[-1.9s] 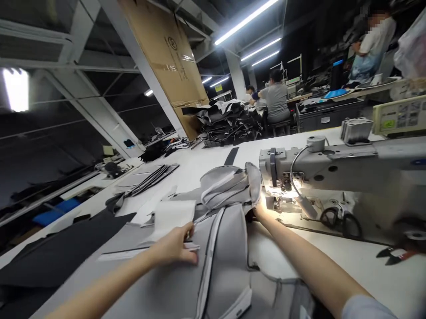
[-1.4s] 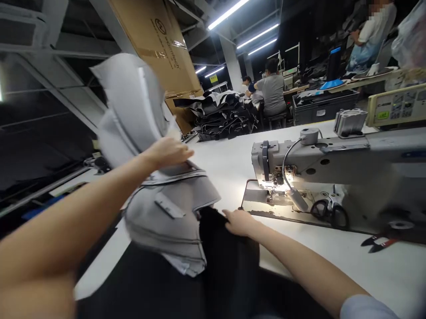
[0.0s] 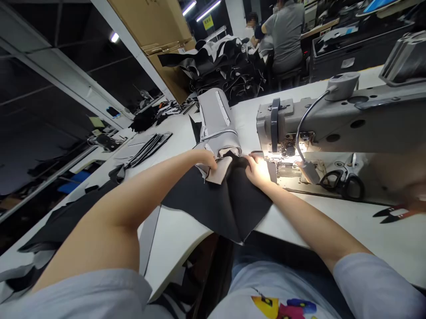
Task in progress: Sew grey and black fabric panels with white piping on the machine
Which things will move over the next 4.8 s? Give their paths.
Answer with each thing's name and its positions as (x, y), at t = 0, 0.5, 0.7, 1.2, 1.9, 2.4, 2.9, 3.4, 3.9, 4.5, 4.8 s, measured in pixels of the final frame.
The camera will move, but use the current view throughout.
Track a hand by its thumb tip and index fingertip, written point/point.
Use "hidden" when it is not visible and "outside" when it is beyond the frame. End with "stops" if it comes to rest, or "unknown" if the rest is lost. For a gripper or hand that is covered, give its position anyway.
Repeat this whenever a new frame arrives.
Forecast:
grey fabric panel with white piping: (218, 133) (212, 126) (225, 128) (225, 139) (227, 135) (227, 135) (228, 144) (236, 139) stops
black fabric panel: (223, 202) (216, 196) (222, 206) (225, 218) (224, 211) (223, 212) (226, 225) (217, 195) (219, 178) stops
left hand: (216, 169)/(214, 163) (201, 120)/(197, 125) (229, 150)/(227, 154) (236, 172)/(238, 171) (224, 168)/(234, 163) (232, 161)/(236, 160) (255, 180)/(260, 180) (266, 179)/(269, 182) (268, 180)/(272, 178) (271, 180)/(273, 180) (270, 177)/(272, 180)
right hand: (249, 167)/(244, 157) (243, 170)/(242, 155) (238, 169)/(250, 149) (250, 165)/(245, 153) (246, 165)/(247, 151) (246, 160)/(246, 155) (265, 206)/(257, 192) (263, 196)/(260, 195) (268, 200)/(261, 198) (271, 194)/(266, 192) (272, 194)/(267, 191)

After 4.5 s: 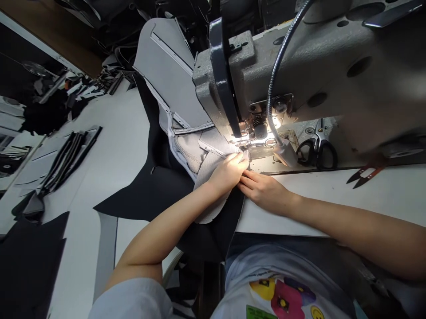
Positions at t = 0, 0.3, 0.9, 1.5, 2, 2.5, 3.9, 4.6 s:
grey fabric panel with white piping: (188, 122) (188, 122) (187, 122) (186, 122) (184, 116) hidden (178, 92) (110, 126)
black fabric panel: (170, 191) (171, 188) (171, 187) (170, 188) (170, 182) (170, 175) (181, 164) (136, 172)
left hand: (243, 167)/(245, 166) (242, 164)/(244, 167) (248, 165)/(248, 161) (242, 172)/(248, 160) (239, 169)/(246, 154) unknown
right hand: (246, 187)/(240, 185) (247, 186)/(240, 183) (245, 192)/(242, 188) (244, 197)/(242, 195) (240, 202)/(234, 192) (234, 201)/(229, 191) (251, 178)/(243, 168) unknown

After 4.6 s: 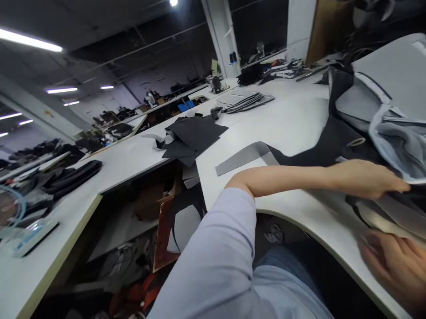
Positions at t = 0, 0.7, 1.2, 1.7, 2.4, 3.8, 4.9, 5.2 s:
grey fabric panel with white piping: (393, 106) (313, 129) (324, 132) (328, 132) (329, 132) (314, 115) (317, 113) (323, 118)
black fabric panel: (336, 144) (318, 186) (340, 227) (345, 227) (342, 221) (342, 201) (340, 198) (324, 192)
left hand: (386, 188)/(396, 200) (333, 241)/(331, 237) outside outside/(424, 225) outside outside outside unknown

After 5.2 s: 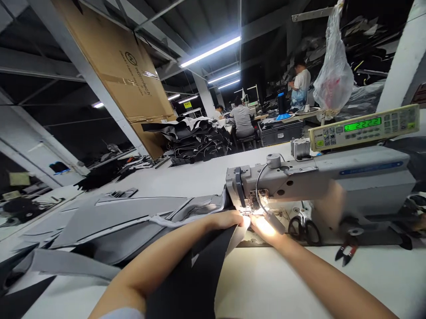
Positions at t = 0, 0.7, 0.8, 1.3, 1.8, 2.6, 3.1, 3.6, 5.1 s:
grey fabric panel with white piping: (143, 221) (162, 221) (163, 220) (164, 219) (168, 219) (151, 222) (163, 192) (140, 281) (176, 287)
black fabric panel: (196, 266) (208, 291) (208, 289) (212, 286) (214, 283) (203, 276) (188, 269) hidden (228, 299)
right hand: (251, 220)/(250, 226) (252, 229)/(253, 233) (255, 234)/(255, 234) (256, 244)/(251, 230) (258, 233)/(256, 234) (248, 281)/(235, 292) (213, 262)/(208, 233) unknown

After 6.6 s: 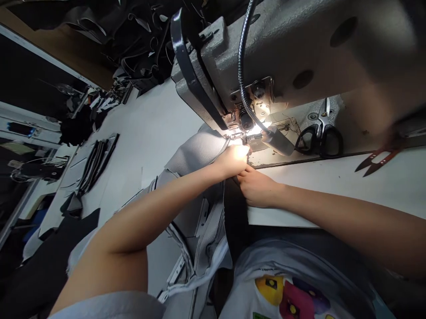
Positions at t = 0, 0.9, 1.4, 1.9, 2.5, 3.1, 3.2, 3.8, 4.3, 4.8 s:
grey fabric panel with white piping: (183, 217) (182, 192) (179, 189) (139, 192) (139, 203) (151, 207) (151, 208) (159, 199) (161, 185) (159, 186)
black fabric panel: (234, 217) (213, 260) (198, 287) (206, 266) (215, 242) (224, 238) (223, 239) (232, 231) (238, 211) (241, 210)
left hand: (241, 156)/(248, 156) (175, 196)/(184, 182) (166, 184)/(177, 172) (220, 196)/(216, 163) (227, 188)/(229, 170) (230, 193)/(244, 186) (233, 193)/(245, 188) (239, 179)/(249, 178) (242, 159)/(250, 154) (240, 159)/(248, 154)

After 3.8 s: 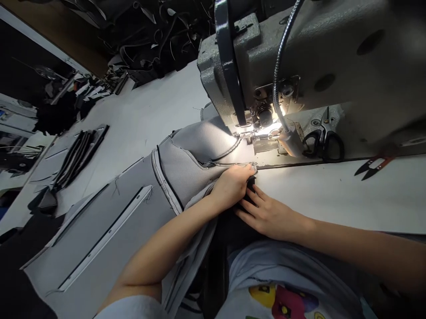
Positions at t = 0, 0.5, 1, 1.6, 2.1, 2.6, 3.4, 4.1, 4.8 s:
grey fabric panel with white piping: (160, 195) (162, 181) (160, 182) (160, 181) (161, 181) (161, 179) (164, 178) stops
black fabric panel: (236, 230) (243, 210) (244, 209) (244, 208) (245, 208) (245, 210) (236, 215) (240, 210) (241, 209)
left hand: (244, 178)/(253, 178) (247, 158)/(254, 154) (244, 159)/(252, 154) (243, 159)/(252, 154) (243, 159)/(252, 152) (244, 158)/(250, 149) (235, 173)/(242, 169) (245, 165)/(248, 149) (238, 170)/(248, 150)
right hand: (247, 216)/(235, 209) (258, 183)/(243, 183) (264, 153)/(253, 147) (258, 153)/(251, 147) (258, 154)/(252, 148) (255, 182)/(247, 181) (240, 193)/(233, 189) (253, 186)/(248, 185) (252, 185)/(244, 181)

